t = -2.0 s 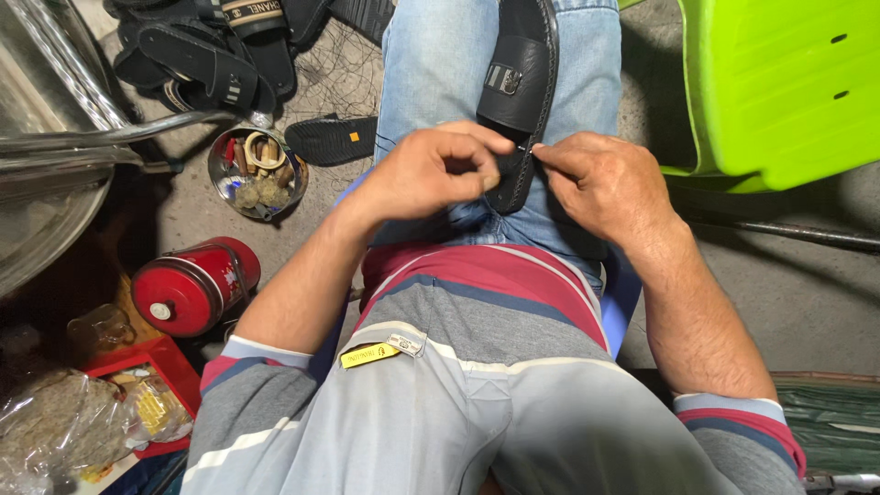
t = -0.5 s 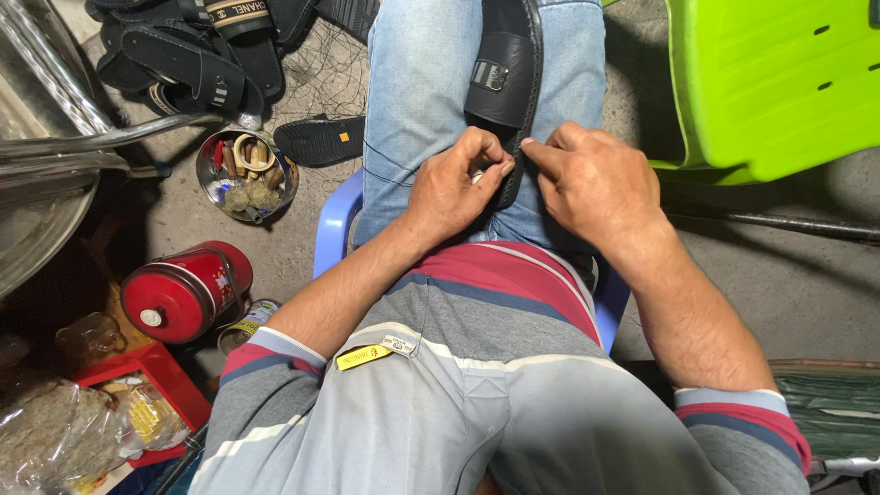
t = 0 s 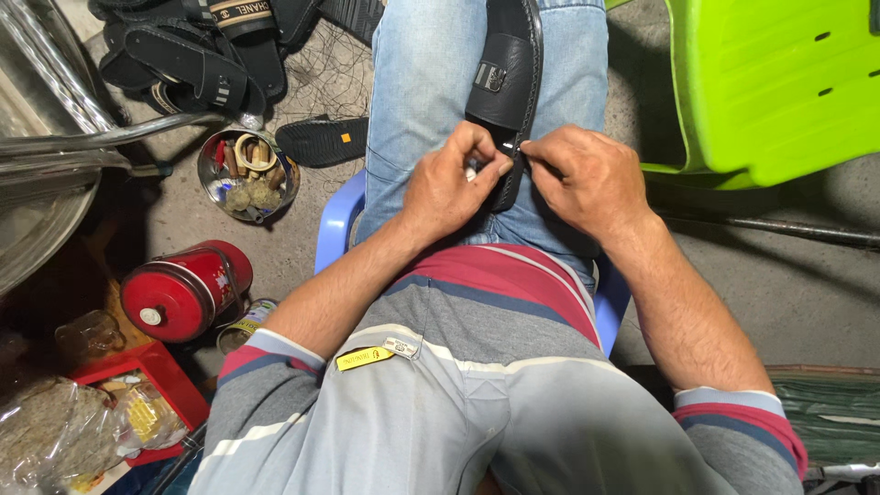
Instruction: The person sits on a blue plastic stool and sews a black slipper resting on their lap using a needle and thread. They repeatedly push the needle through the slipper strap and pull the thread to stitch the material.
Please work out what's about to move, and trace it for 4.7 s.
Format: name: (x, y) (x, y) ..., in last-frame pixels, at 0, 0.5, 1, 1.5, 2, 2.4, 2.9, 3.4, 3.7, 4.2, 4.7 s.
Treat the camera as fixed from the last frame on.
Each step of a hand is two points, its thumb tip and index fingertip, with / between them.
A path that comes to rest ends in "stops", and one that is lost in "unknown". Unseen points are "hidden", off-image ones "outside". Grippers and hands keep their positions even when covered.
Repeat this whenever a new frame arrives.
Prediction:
sewing awl with brass-tipped handle: (517, 147) (536, 156) (583, 158) (549, 170) (852, 86) (557, 153) (562, 152) (538, 148) (523, 146) stops
black thread: hidden hidden (535, 150) (500, 175) hidden hidden hidden (438, 131) (421, 134) (398, 143) (398, 145)
left hand: (499, 159)/(486, 150) (510, 155)/(538, 118) (501, 167)/(525, 125) (482, 182)/(489, 145) (472, 159)/(479, 152) (479, 192)/(497, 191) (492, 159)/(507, 140) (363, 106)/(377, 117) (200, 83)/(206, 71) (508, 158)/(512, 150) (513, 156)/(519, 149)
right hand: (531, 157)/(525, 152) (573, 185)/(547, 154) (545, 155)/(543, 150) (515, 171)/(509, 171) outside (534, 147)/(532, 136) (529, 150)/(530, 145) (570, 143)/(548, 114) (546, 163)/(526, 144) (550, 164)/(528, 147) (544, 155)/(526, 147)

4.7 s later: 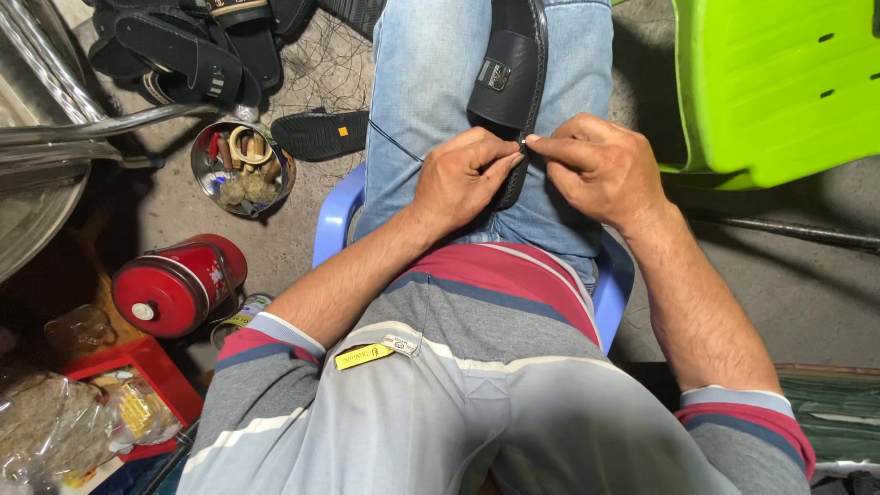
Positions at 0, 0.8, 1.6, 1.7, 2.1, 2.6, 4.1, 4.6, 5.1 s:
sewing awl with brass-tipped handle: (525, 143) (516, 144) (516, 139) (529, 142) (584, 157) (564, 160) (572, 156) (567, 179) (525, 143)
black thread: (399, 144) (389, 141) (388, 143) (388, 144) (393, 139) (392, 143) (530, 142) (518, 175) (444, 137)
left hand: (515, 157)/(521, 151) (490, 153)/(496, 138) (494, 161)/(501, 142) (499, 161)/(520, 122) (500, 152)/(531, 107) (490, 187)/(504, 132) (504, 159)/(511, 136) (491, 173)/(505, 169) (380, 117)/(391, 106)
right hand: (547, 157)/(529, 149) (534, 160)/(523, 154) (532, 161)/(521, 150) (536, 165)/(522, 153) (559, 174)/(555, 135) (533, 156)/(525, 164) (538, 145)/(531, 138) (542, 177)/(533, 160) (549, 160)/(533, 143)

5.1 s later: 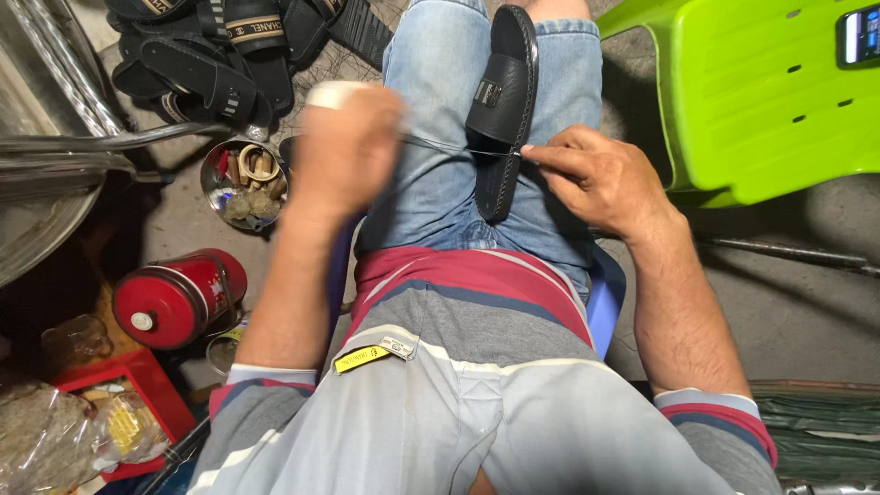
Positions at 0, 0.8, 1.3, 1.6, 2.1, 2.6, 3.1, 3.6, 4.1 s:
sewing awl with brass-tipped handle: (521, 154) (522, 151) (523, 160) (521, 148) (513, 141) (534, 152) (555, 162) (555, 134) hidden
black thread: (447, 147) (402, 150) (401, 149) (378, 148) (392, 149) (532, 137) (524, 156) (495, 147) (496, 152)
left hand: (388, 127)/(399, 118) (509, 167)/(516, 158) (507, 174)/(514, 166) (480, 176)/(472, 175) (487, 149)/(484, 130) (497, 143)/(516, 109) (491, 169)/(507, 125) (483, 149)/(478, 140) (476, 168)/(485, 156)
right hand: (543, 169)/(529, 153) (545, 166)/(529, 154) (537, 172)/(523, 160) (532, 160)/(522, 147) (523, 149)/(516, 138) (578, 169)/(552, 137) (528, 160)/(535, 160) (535, 127)/(534, 121) (543, 140)/(541, 120)

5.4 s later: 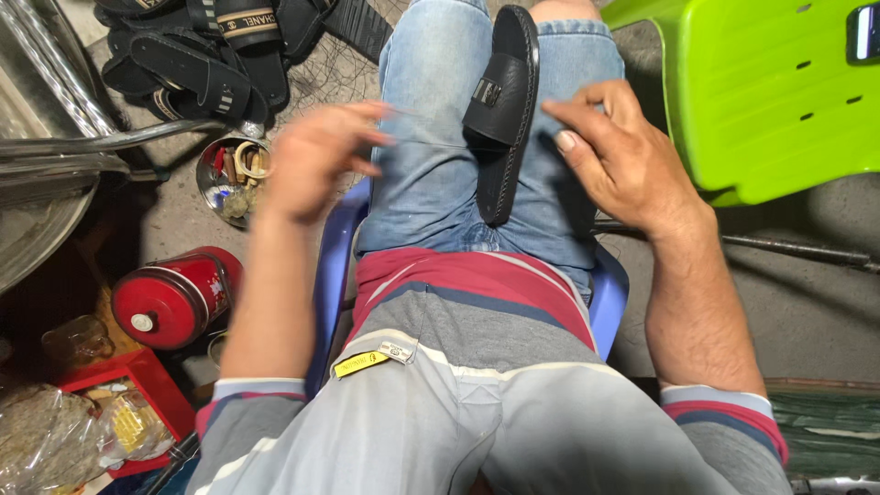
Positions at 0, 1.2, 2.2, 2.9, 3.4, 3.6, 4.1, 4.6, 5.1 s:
sewing awl with brass-tipped handle: hidden (530, 144) (520, 146) (519, 145) (602, 166) (592, 145) (593, 152) (577, 150) (573, 148)
black thread: (429, 143) (401, 153) (479, 156) (393, 152) (542, 146) (529, 142) (538, 148) (533, 152) (497, 155)
left hand: (360, 126)/(372, 130) (517, 160)/(525, 151) (469, 187)/(465, 183) (498, 158)/(497, 146) (498, 136)/(500, 128) (491, 153)/(491, 134) (497, 167)/(492, 142) (494, 166)/(492, 145) (485, 153)/(478, 136)
right hand: (560, 146)/(544, 112) (553, 163)/(532, 149) (533, 160)/(523, 149) (530, 163)/(517, 147) (562, 177)/(566, 135) (546, 151)/(548, 137) (561, 156)/(568, 136) (548, 154)/(551, 156) (508, 150)/(503, 139)

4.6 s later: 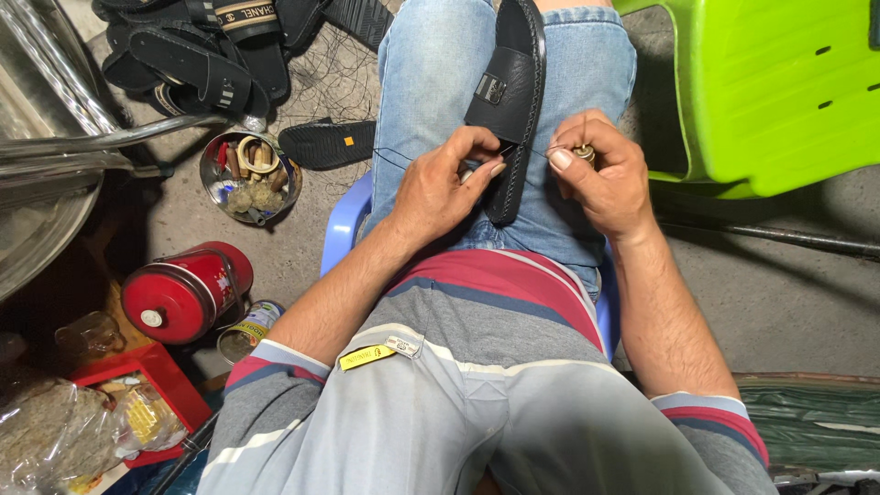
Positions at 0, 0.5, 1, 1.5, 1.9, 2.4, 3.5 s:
sewing awl with brass-tipped handle: (583, 150) (580, 148) (576, 145) (573, 143) (570, 146) (575, 156) (529, 144)
black thread: (538, 153) (501, 156) (503, 151) (512, 150) (519, 150) (527, 149) (500, 156)
left hand: (498, 167)/(496, 146) (488, 154)/(481, 136) (486, 168)/(493, 152) (402, 208)/(424, 231) (327, 165)/(340, 194) (504, 156)/(501, 138) (489, 170)/(483, 146)
right hand: (553, 154)/(556, 156) (512, 151)/(507, 139) (579, 125)/(579, 100) (540, 141)/(534, 134) (539, 138)/(533, 132) (548, 150)/(534, 139) (555, 163)/(539, 148)

